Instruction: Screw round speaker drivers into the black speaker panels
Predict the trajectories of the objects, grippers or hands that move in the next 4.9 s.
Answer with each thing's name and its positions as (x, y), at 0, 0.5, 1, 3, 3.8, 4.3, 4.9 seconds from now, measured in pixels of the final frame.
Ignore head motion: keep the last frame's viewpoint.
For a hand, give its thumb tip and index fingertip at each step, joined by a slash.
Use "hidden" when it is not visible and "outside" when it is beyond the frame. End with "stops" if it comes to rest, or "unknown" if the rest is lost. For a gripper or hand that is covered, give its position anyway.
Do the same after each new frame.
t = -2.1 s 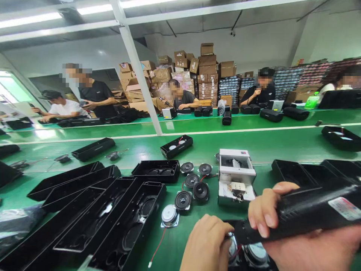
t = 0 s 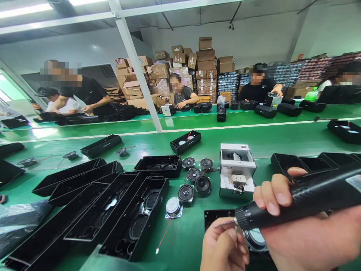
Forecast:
black electric screwdriver: (302, 196) (302, 195) (298, 196) (298, 192) (293, 200) (297, 201) (301, 202)
left hand: (239, 227)/(234, 225) (239, 227)/(232, 218) (236, 227)/(232, 218) (228, 226)/(221, 223) (229, 232)/(225, 225) (236, 248)/(233, 223) (229, 232)/(234, 236)
right hand: outside/(296, 175) outside/(295, 174) outside/(295, 175) outside/(296, 173) outside/(295, 179) outside/(294, 170) outside/(291, 183)

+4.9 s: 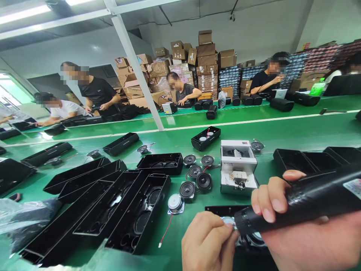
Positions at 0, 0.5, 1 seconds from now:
left hand: (228, 229)/(234, 233) (237, 243)/(233, 222) (243, 233)/(236, 244)

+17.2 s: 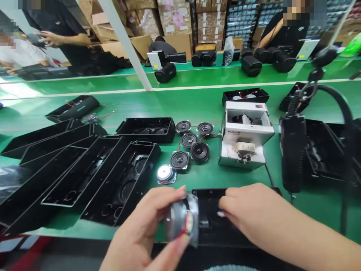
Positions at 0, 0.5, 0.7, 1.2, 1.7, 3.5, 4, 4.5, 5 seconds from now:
black electric screwdriver: (293, 153) (293, 153) (293, 153) (293, 153) (293, 153) (299, 145) (311, 97) (274, 93) (282, 91)
black speaker panel: (217, 217) (237, 209) stops
round silver-backed speaker driver: (183, 220) (219, 209) (219, 210) (219, 207) (219, 206) (217, 211) (217, 211) hidden hidden
round silver-backed speaker driver: (228, 209) (247, 206) (247, 206) (247, 199) (246, 198) (246, 209) stops
left hand: (180, 226)/(180, 192) (216, 221)/(222, 202) (218, 221)/(222, 202) (214, 206)/(222, 204) (215, 205)/(221, 204) (217, 224)/(223, 209) (214, 209)/(225, 187) (236, 220)/(232, 190) (243, 227)/(237, 194)
right hand: (235, 210)/(232, 221) (263, 220)/(242, 208) (264, 217)/(243, 207) (266, 205)/(248, 206) (264, 204)/(247, 204) (289, 148)/(289, 150) unknown

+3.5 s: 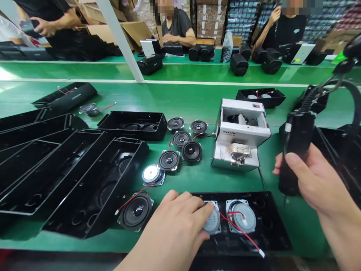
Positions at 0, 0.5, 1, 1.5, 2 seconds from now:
black electric screwdriver: (296, 151) (330, 99) (283, 92) (292, 89) (319, 75)
left hand: (206, 233)/(214, 217) (203, 217)/(217, 192) (227, 230)/(224, 197) (234, 238)/(229, 201) (217, 196)/(224, 181)

